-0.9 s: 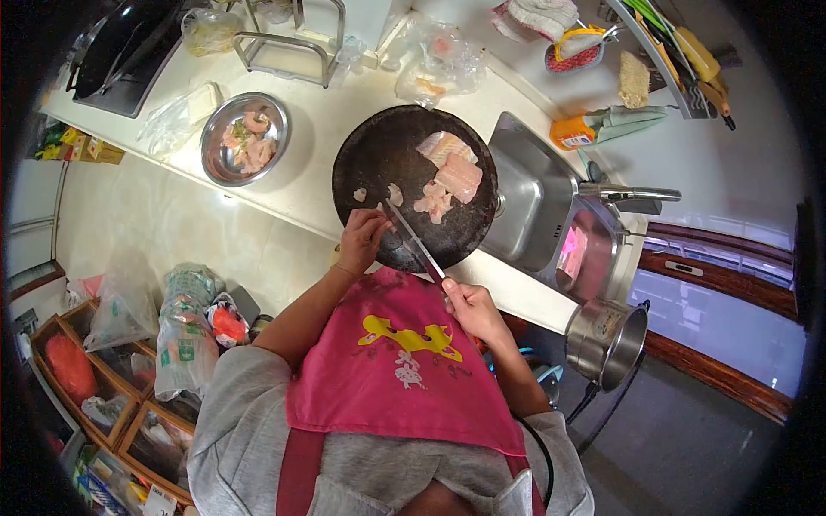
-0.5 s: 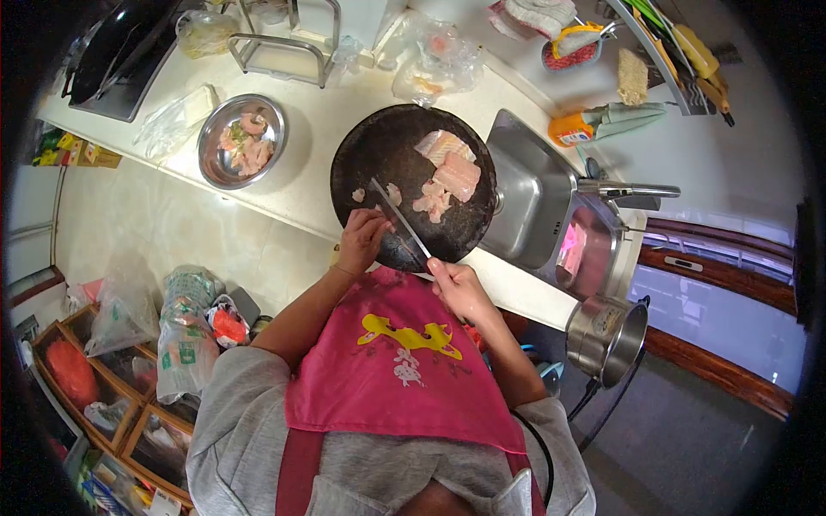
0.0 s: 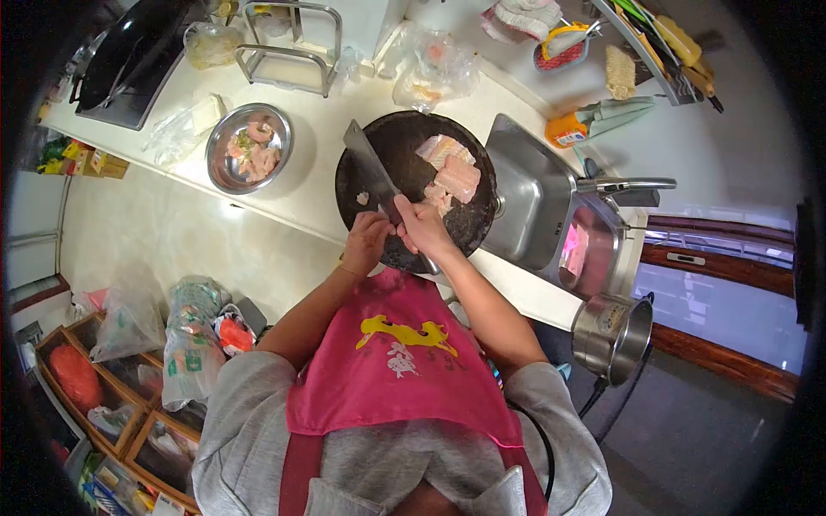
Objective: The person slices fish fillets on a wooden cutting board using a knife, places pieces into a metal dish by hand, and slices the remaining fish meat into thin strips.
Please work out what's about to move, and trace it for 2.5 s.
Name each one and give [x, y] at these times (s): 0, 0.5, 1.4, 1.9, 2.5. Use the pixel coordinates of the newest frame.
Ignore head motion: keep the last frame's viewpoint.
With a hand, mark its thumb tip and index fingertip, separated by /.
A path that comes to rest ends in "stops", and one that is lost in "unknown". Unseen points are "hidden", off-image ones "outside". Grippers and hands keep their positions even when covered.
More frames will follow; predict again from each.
steel cleaver: [376, 177] [425, 167] [431, 259] [451, 248] [460, 261]
pile of thin fish slices: [438, 199] [438, 199] [438, 199] [425, 211] [416, 233]
left hand: [388, 228]/[389, 224] [391, 236]/[392, 228] [371, 203]/[364, 202] [402, 196]/[402, 183] [407, 250]/[420, 206]
right hand: [399, 196]/[403, 230] [450, 210]/[443, 229] [459, 296]/[460, 315] [474, 288]/[470, 300] [480, 295]/[470, 309]

